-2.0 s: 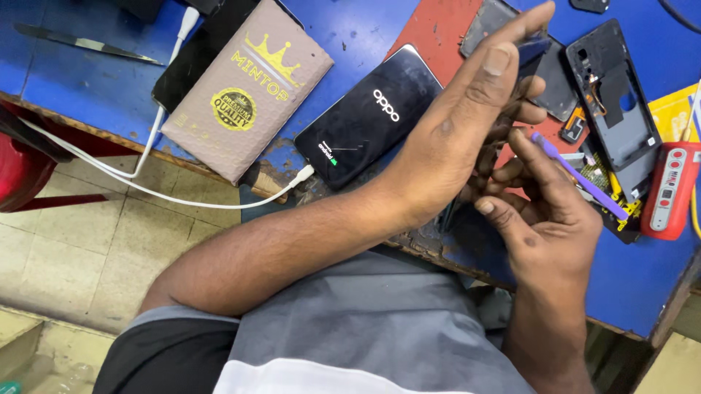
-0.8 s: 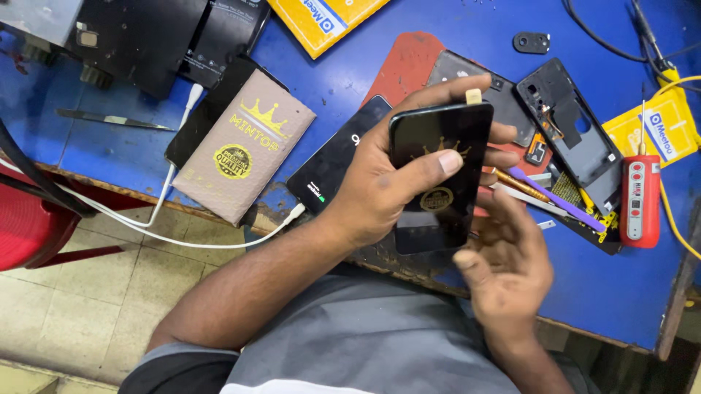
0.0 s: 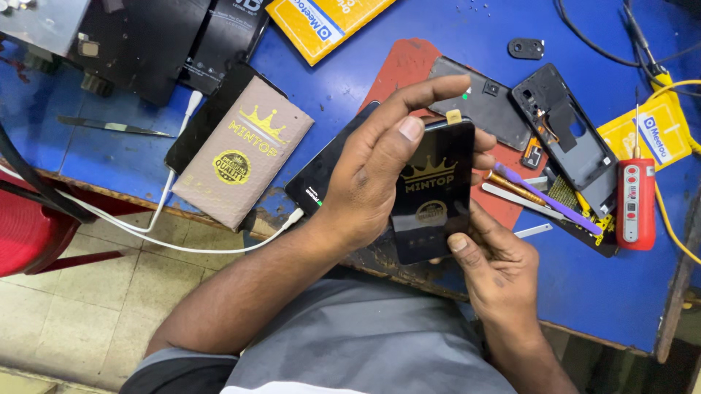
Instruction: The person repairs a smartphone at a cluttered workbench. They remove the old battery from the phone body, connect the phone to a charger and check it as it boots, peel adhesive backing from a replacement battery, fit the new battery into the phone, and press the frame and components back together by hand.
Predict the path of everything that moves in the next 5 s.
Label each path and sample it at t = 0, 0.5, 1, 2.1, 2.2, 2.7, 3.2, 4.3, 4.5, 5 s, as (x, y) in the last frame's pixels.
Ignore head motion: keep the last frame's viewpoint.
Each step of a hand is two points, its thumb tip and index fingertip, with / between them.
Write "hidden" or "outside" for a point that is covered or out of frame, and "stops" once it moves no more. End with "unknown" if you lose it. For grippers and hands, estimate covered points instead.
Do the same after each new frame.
opened smartphone with exposed battery and MINTOP screen film: (434, 192) (431, 182) (458, 177) (462, 169) (461, 169) (455, 178) (414, 212) (386, 253) (385, 252) (386, 260)
left hand: (413, 121)/(456, 94) (408, 102)/(446, 82) (485, 153)/(453, 59) (469, 140)/(458, 95) (468, 139)/(457, 93) (456, 140)/(443, 96) (404, 247)/(425, 134) (383, 297)/(376, 201) (383, 299)/(376, 207) (389, 306)/(381, 221)
right hand: (455, 238)/(459, 198) (459, 228)/(452, 190) (490, 217)/(453, 186) (532, 209)/(452, 186) (531, 208)/(451, 186) (527, 208)/(440, 181) (502, 221)/(414, 232) (472, 238)/(490, 235) (470, 234)/(489, 235) (466, 241)/(484, 239)

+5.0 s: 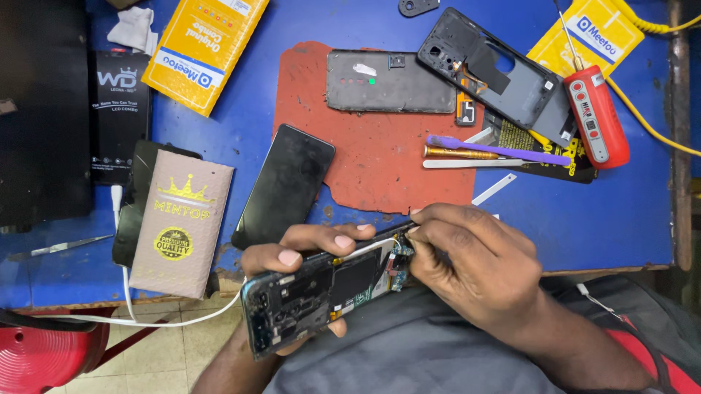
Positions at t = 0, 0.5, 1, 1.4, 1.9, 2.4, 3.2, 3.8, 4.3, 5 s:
opened smartphone with exposed battery and MINTOP screen film: (329, 287) (331, 293) (336, 300) (335, 300) (332, 296) (335, 294) (326, 293) (326, 292) (330, 295) (306, 228)
left hand: (348, 330)/(299, 259) (347, 335)/(306, 270) (348, 341)/(314, 284) (345, 340)/(318, 283) (342, 336)/(311, 268) (339, 337)/(315, 266) (330, 336)/(301, 261) (332, 334)/(303, 261) (334, 338)/(309, 262) (267, 262)/(256, 144)
right hand: (415, 231)/(425, 226) (415, 241)/(418, 222) (416, 250)/(406, 234) (416, 253)/(407, 236) (417, 257)/(407, 239) (416, 256)/(407, 240) (420, 259)/(406, 243) (415, 259)/(405, 242) (412, 264)/(408, 247) (409, 251)/(405, 230)

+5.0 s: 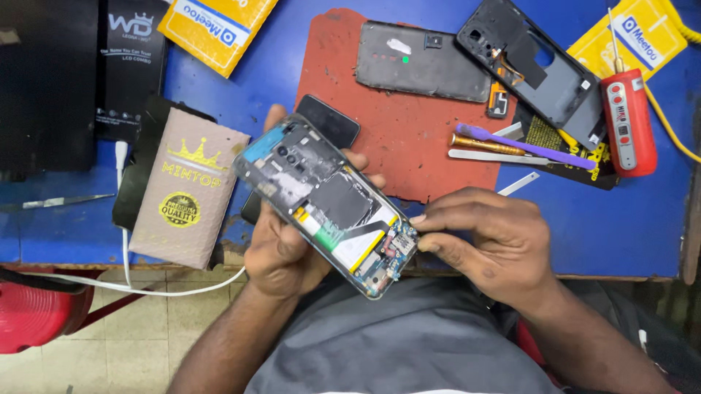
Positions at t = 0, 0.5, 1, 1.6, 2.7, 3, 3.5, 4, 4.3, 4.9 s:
opened smartphone with exposed battery and MINTOP screen film: (326, 206) (338, 208) (347, 213) (358, 218) (334, 205) (332, 211) (333, 209) (330, 213) (336, 236) (347, 299)
left hand: (291, 237)/(280, 112) (294, 217)/(307, 117) (299, 211)/(322, 117) (305, 214)/(340, 124) (321, 235)/(277, 118) (329, 251)/(269, 122) (319, 241)/(276, 117) (323, 254)/(271, 121) (347, 303)/(287, 163) (254, 298)/(370, 250)
right hand: (427, 241)/(425, 219) (409, 262)/(421, 229) (410, 271)/(417, 240) (410, 271)/(426, 250) (434, 224)/(428, 213) (431, 225)/(425, 216) (432, 219)/(421, 210) (429, 229)/(422, 218) (430, 239)/(427, 218) (429, 248)/(423, 223)

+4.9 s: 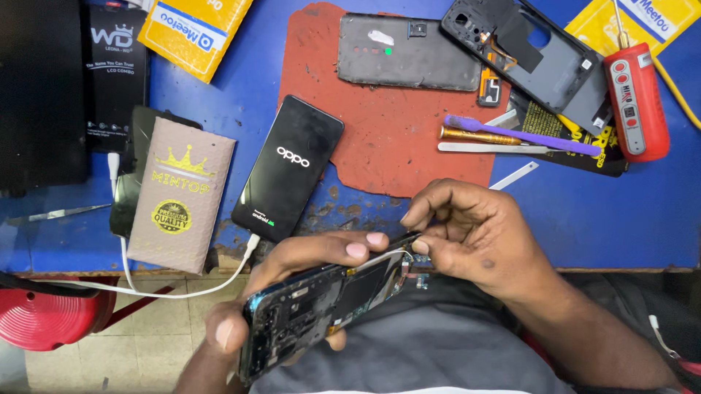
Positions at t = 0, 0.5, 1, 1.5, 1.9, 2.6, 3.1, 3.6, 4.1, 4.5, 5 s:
opened smartphone with exposed battery and MINTOP screen film: (331, 302) (326, 293) (319, 281) (318, 274) (318, 268) (313, 267) (316, 284) (323, 287) (319, 278) (321, 277) (318, 272)
left hand: (218, 311)/(354, 252) (227, 300)/(342, 246) (256, 278)/(328, 236) (281, 285)/(332, 228) (279, 271)/(335, 224) (245, 250)/(332, 227) (242, 255)/(333, 239) (254, 271)/(345, 246) (311, 317)/(329, 232) (278, 269)/(335, 236) (309, 302)/(334, 225)
right hand: (420, 245)/(413, 220) (415, 245)/(406, 226) (415, 241)/(405, 227) (409, 239)/(407, 223) (405, 240)/(409, 223) (413, 246)/(411, 224) (408, 248)/(408, 230) (411, 255)/(405, 237) (411, 245)/(404, 233) (412, 245)/(408, 235) (411, 248)/(411, 232)

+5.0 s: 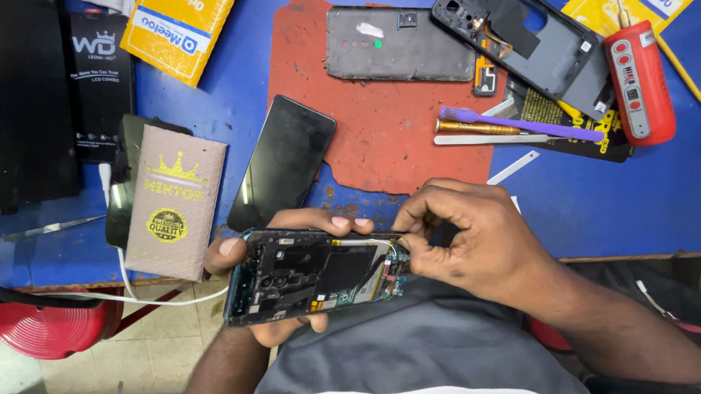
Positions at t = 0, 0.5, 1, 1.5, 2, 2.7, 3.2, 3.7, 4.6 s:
opened smartphone with exposed battery and MINTOP screen film: (315, 275) (311, 264) (311, 266) (303, 264) (304, 258) (302, 264) (305, 257) (304, 255) (319, 282)
left hand: (306, 308)/(330, 226) (323, 323)/(235, 224) (313, 323)/(232, 217) (213, 237)/(313, 220) (300, 316)/(218, 201) (280, 317)/(240, 202) (297, 314)/(221, 205) (265, 309)/(254, 193) (237, 255)/(330, 241)
right hand: (411, 245)/(410, 229) (411, 244)/(406, 227) (406, 242)/(406, 225) (413, 241)/(407, 225) (415, 235)/(398, 228) (413, 245)/(397, 235) (414, 236)/(398, 228) (415, 245)/(402, 235) (411, 256)/(396, 234)

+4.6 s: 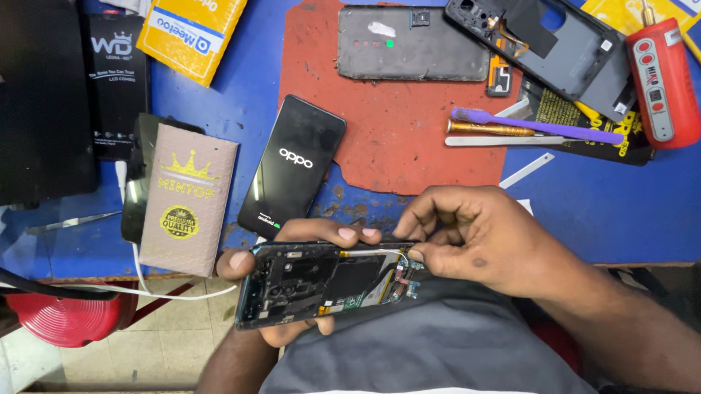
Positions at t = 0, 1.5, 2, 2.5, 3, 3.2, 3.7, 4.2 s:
opened smartphone with exposed battery and MINTOP screen film: (326, 282) (329, 278) (314, 248) (312, 255) (311, 259) (312, 266) (324, 275) (324, 274)
left hand: (246, 254)/(338, 242) (280, 277)/(327, 219) (194, 215)/(312, 192) (193, 218)/(307, 197) (189, 236)/(291, 209) (268, 298)/(283, 214) (319, 327)/(313, 230) (319, 322)/(308, 234)
right hand: (419, 259)/(405, 236) (422, 250)/(407, 236) (389, 301)/(402, 185) (380, 295)/(426, 218) (384, 305)/(428, 217) (425, 262)/(425, 194) (425, 231)/(413, 216) (418, 231)/(412, 215)

